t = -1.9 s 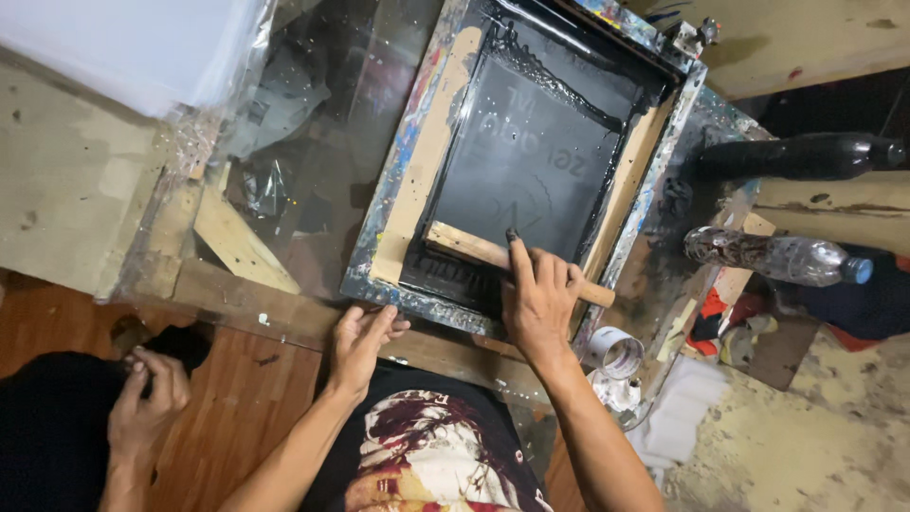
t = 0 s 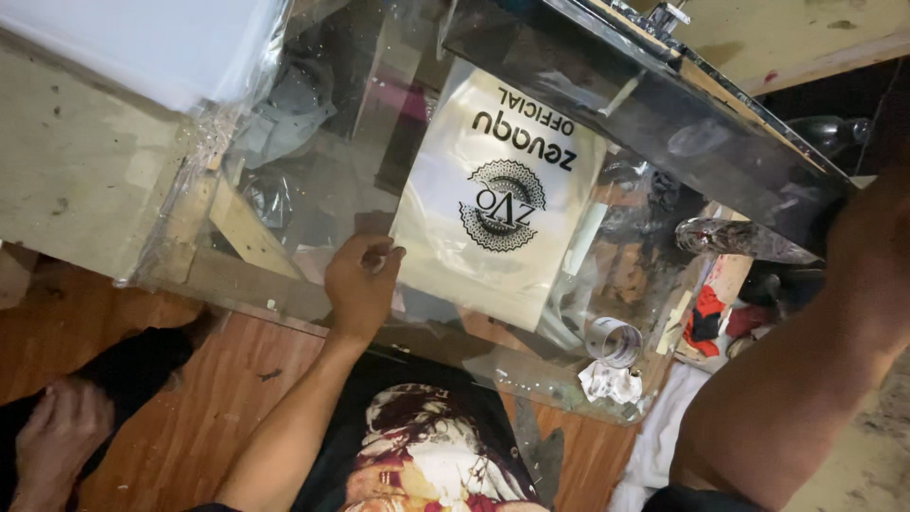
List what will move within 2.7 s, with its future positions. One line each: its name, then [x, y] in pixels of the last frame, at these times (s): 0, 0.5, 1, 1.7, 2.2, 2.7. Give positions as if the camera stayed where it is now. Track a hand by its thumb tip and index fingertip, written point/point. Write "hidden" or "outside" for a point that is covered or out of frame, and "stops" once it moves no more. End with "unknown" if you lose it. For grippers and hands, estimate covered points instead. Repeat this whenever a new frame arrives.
wooden squeegee: hidden hidden hidden [594, 167] [573, 79] [517, 265]
clear plastic bag with black logo: [500, 192] [501, 202] [364, 183] [149, 334] hidden hidden
left hand: [399, 260]/[393, 254] [406, 259]/[409, 257] [242, 251]/[218, 228] [427, 339]/[398, 339] [422, 340]/[396, 339] [413, 323]/[401, 314]

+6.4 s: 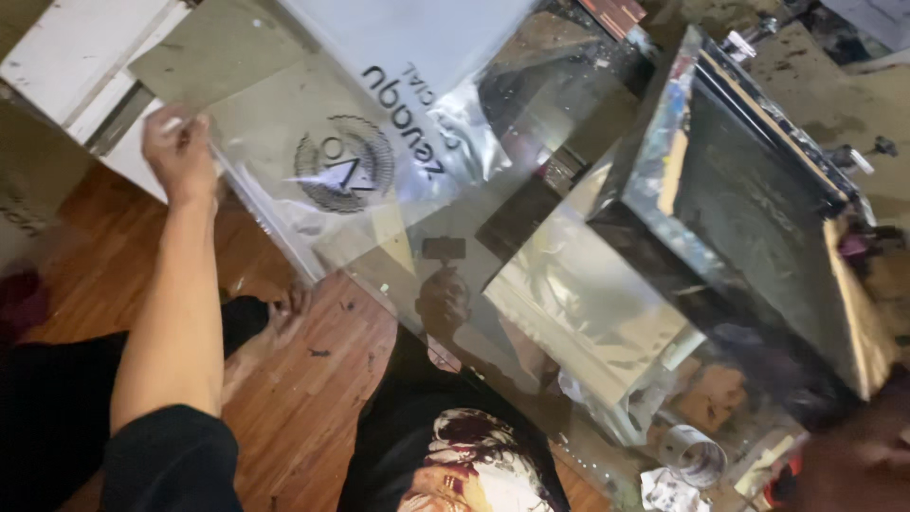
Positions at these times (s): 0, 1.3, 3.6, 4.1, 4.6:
wooden squeegee: hidden [661, 263] outside outside [726, 360]
paint-stained screen printing frame: [746, 228] [660, 242] [821, 215] [751, 230] [701, 221]
clear plastic bag with black logo: hidden hidden [630, 259] [387, 134] [401, 128]
left hand: [206, 126]/[185, 113] [474, 358]/[469, 341] [508, 264]/[527, 270] [246, 159]/[263, 152] [522, 376]/[520, 334]
right hand: [900, 376]/[889, 406] [645, 293]/[670, 246] outside outside [764, 405]/[801, 393]

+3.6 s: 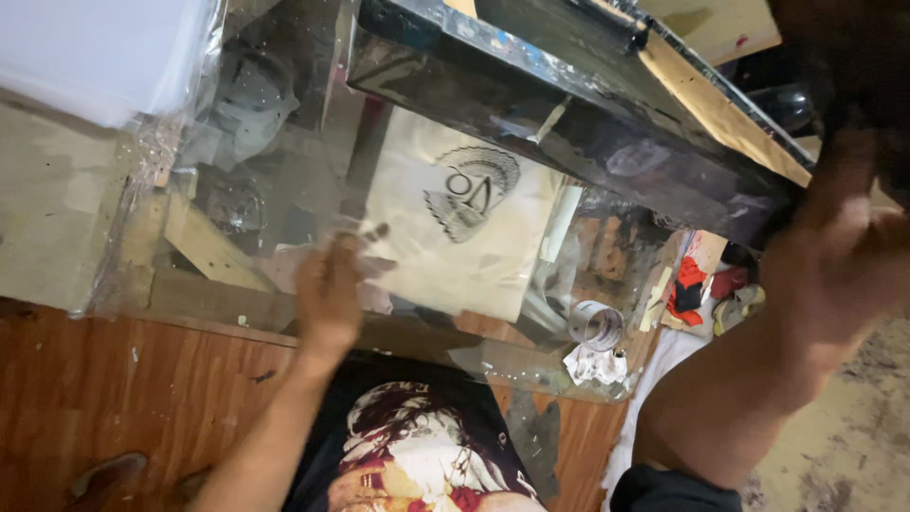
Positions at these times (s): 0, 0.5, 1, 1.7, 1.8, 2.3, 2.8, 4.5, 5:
wooden squeegee: [853, 64] [746, 135] [566, 272] [535, 40] [524, 95] [491, 256] [507, 183] hidden hidden
paint-stained screen printing frame: [597, 92] [546, 129] [506, 132] [492, 148] [492, 148] [492, 148] [492, 148] hidden hidden
clear plastic bag with black logo: [466, 192] [150, 147] [115, 156] [115, 156] [115, 156] [115, 156] hidden hidden hidden
left hand: [346, 250]/[370, 246] outside [404, 359]/[394, 311] [395, 337]/[376, 341] [396, 339]/[373, 343] [387, 314]/[383, 312] [396, 312]/[396, 319] [370, 268]/[366, 262] [381, 256]/[368, 250]
right hand: [865, 129]/[883, 111] [761, 225]/[801, 222] [609, 301]/[629, 284] [543, 81]/[533, 29] [529, 129]/[519, 85] [484, 283]/[476, 243] [500, 216]/[497, 169] unknown

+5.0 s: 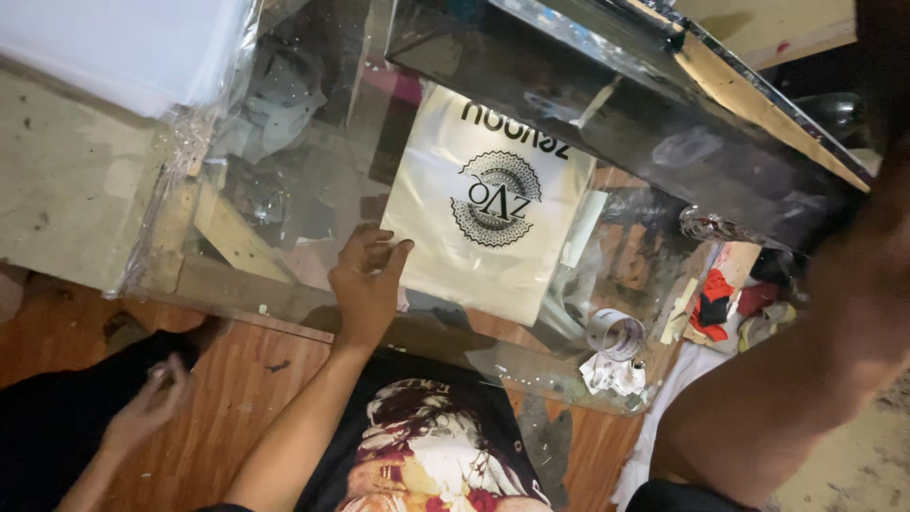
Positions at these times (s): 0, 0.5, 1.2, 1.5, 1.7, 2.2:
wooden squeegee: hidden [901, 48] [811, 147] [594, 254] [556, 255] [517, 236]
paint-stained screen printing frame: hidden [629, 101] [578, 125] [549, 154] [525, 148] [525, 148]
clear plastic bag with black logo: [495, 192] [502, 191] [282, 172] [252, 180] stops
left hand: [406, 253]/[393, 246] [418, 258]/[415, 251] [126, 262]/[68, 245] [443, 358]/[436, 310] [417, 333]/[393, 331] [407, 326]/[401, 316]

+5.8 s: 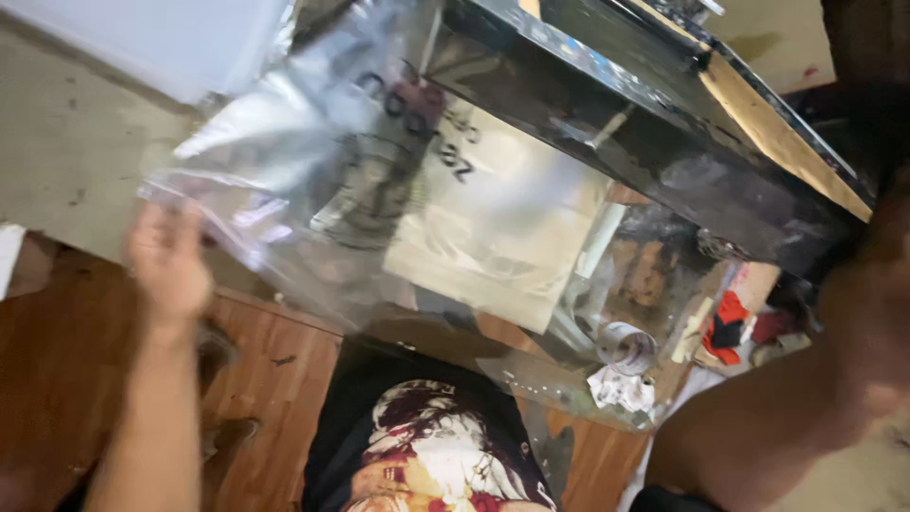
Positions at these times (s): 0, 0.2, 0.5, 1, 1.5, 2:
wooden squeegee: hidden [843, 68] [715, 226] [544, 267] [535, 238] [601, 59]
paint-stained screen printing frame: hidden [650, 128] [594, 140] [545, 162] stops
clear plastic bag with black logo: [348, 178] [252, 137] [253, 134] [253, 134] [253, 134] hidden
left hand: [193, 209]/[197, 200] [73, 186]/[76, 172] [239, 260]/[213, 227] [424, 323]/[415, 302] [419, 318]/[416, 311] [423, 314]/[429, 321]

